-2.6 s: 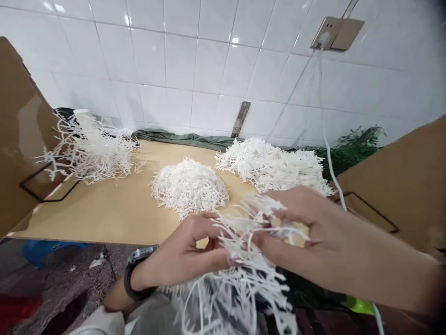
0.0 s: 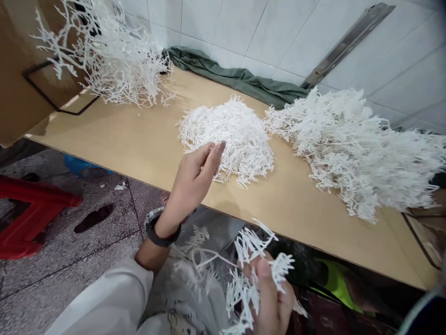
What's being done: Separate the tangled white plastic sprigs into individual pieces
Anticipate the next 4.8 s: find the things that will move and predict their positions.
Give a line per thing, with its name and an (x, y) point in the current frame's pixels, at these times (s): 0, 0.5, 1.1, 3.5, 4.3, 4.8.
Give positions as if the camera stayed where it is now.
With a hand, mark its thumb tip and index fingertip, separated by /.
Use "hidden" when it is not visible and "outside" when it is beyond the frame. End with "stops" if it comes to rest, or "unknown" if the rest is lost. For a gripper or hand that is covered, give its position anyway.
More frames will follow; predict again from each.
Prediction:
white branching plastic sprig: hidden (263, 270) (260, 278) (284, 285) (286, 266) (274, 268)
left hand: (217, 143)/(212, 167) (277, 199)/(291, 191) (230, 237)/(236, 230) (262, 187)/(226, 213) (280, 210)/(260, 213) (243, 204)/(221, 230)

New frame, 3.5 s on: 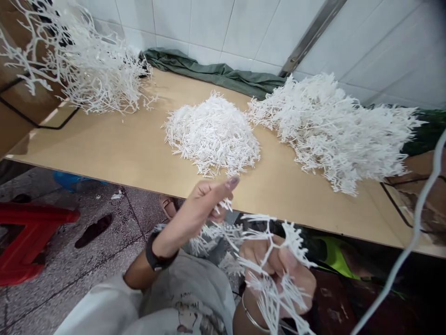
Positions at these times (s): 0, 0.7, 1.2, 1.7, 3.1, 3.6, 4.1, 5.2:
white branching plastic sprig: (268, 261) (267, 244) (257, 247) (278, 259) (260, 290) (287, 288) (260, 262) (264, 258)
left hand: (238, 176)/(212, 205) (255, 195)/(242, 200) (224, 194)/(210, 221) (205, 185)/(198, 219) (215, 249)/(232, 260) (214, 286)/(250, 271) (232, 233)/(219, 251) (259, 260)/(227, 231)
right hand: (285, 246)/(281, 272) (265, 211)/(266, 242) (253, 218)/(258, 244) (260, 205)/(254, 229) unknown

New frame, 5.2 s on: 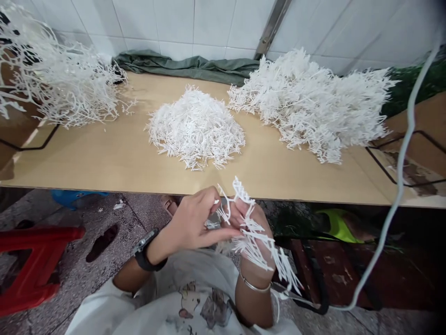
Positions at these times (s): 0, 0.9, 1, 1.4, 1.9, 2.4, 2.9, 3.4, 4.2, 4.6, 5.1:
white branching plastic sprig: (247, 234) (248, 212) (240, 210) (243, 200) (233, 193) (229, 200) (230, 203) (230, 206) (232, 218) (233, 228) (229, 230)
left hand: (242, 237)/(213, 217) (194, 133)/(192, 146) (194, 120)/(194, 106) (211, 129)/(211, 115) (235, 203)/(239, 179) (230, 186)/(220, 184) (230, 185)/(226, 187) (230, 189)/(222, 201) (229, 194)/(233, 195) (238, 204)/(236, 209) (235, 216)/(223, 221)
right hand: (238, 201)/(239, 213) (260, 190)/(261, 212) (244, 190)/(245, 209) (235, 191)/(235, 202) (228, 212)/(227, 193) (226, 207)/(228, 224) (227, 205)/(230, 220) (230, 202)/(230, 217) (230, 209)/(244, 229) (236, 202)/(240, 222) (236, 204)/(239, 226)

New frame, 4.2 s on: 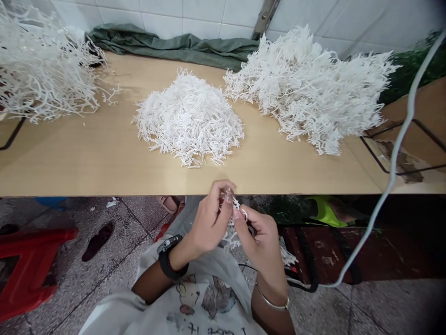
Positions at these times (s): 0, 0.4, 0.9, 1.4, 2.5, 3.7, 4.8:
white branching plastic sprig: (235, 221) (237, 233) (232, 235) (228, 254) (241, 263) (234, 231) (250, 268)
left hand: (231, 196)/(235, 195) (242, 207)/(238, 210) (238, 219)/(224, 224) (222, 230)/(203, 239) (224, 200)/(213, 235) (215, 170)/(213, 194) (245, 234)/(216, 249)
right hand: (233, 212)/(248, 234) (240, 204)/(243, 224) (239, 205)/(242, 228) (223, 225)/(240, 241) (244, 228)/(252, 248) (250, 206)/(254, 231) (251, 229)/(257, 252)

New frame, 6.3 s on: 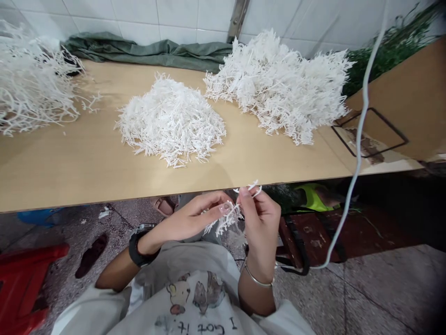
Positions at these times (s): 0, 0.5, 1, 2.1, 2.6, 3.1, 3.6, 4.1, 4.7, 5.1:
white branching plastic sprig: (231, 214) (217, 214) (215, 211) (211, 231) (212, 265) (287, 230) (248, 216) (223, 194) (197, 190) (198, 177)
left hand: (228, 205)/(230, 212) (223, 199)/(215, 211) (218, 201)/(216, 207) (215, 218)/(202, 222) (205, 254)/(174, 273) (153, 171)/(121, 198) (168, 123)/(163, 118) (194, 127)/(199, 127) (192, 162)/(172, 172) (189, 160)/(175, 156)
right hand: (241, 190)/(241, 208) (226, 194)/(244, 171) (218, 211)/(216, 209) (210, 217)/(217, 230) (210, 254)/(235, 264) (286, 208)/(285, 211) (244, 168)/(244, 177) (216, 149)/(227, 168) unknown

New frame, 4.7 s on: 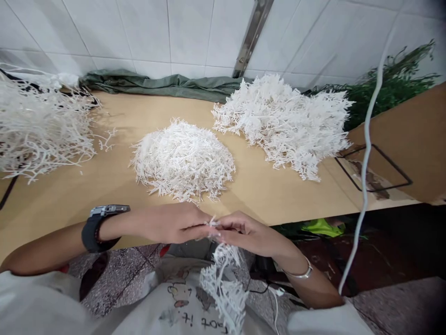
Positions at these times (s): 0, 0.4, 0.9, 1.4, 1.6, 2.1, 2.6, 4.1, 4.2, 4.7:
white branching plastic sprig: (224, 270) (225, 255) (226, 250) (247, 245) (244, 244) (252, 259) (274, 255) (263, 235) (260, 246) (251, 225)
left hand: (216, 233)/(195, 238) (216, 237)/(199, 223) (219, 221)/(198, 233) (176, 160)/(179, 166) (193, 162)/(204, 148) (215, 203)/(214, 210) (172, 173)/(176, 173) (193, 204)/(187, 220) (187, 179)/(187, 186) (212, 168)/(205, 157)

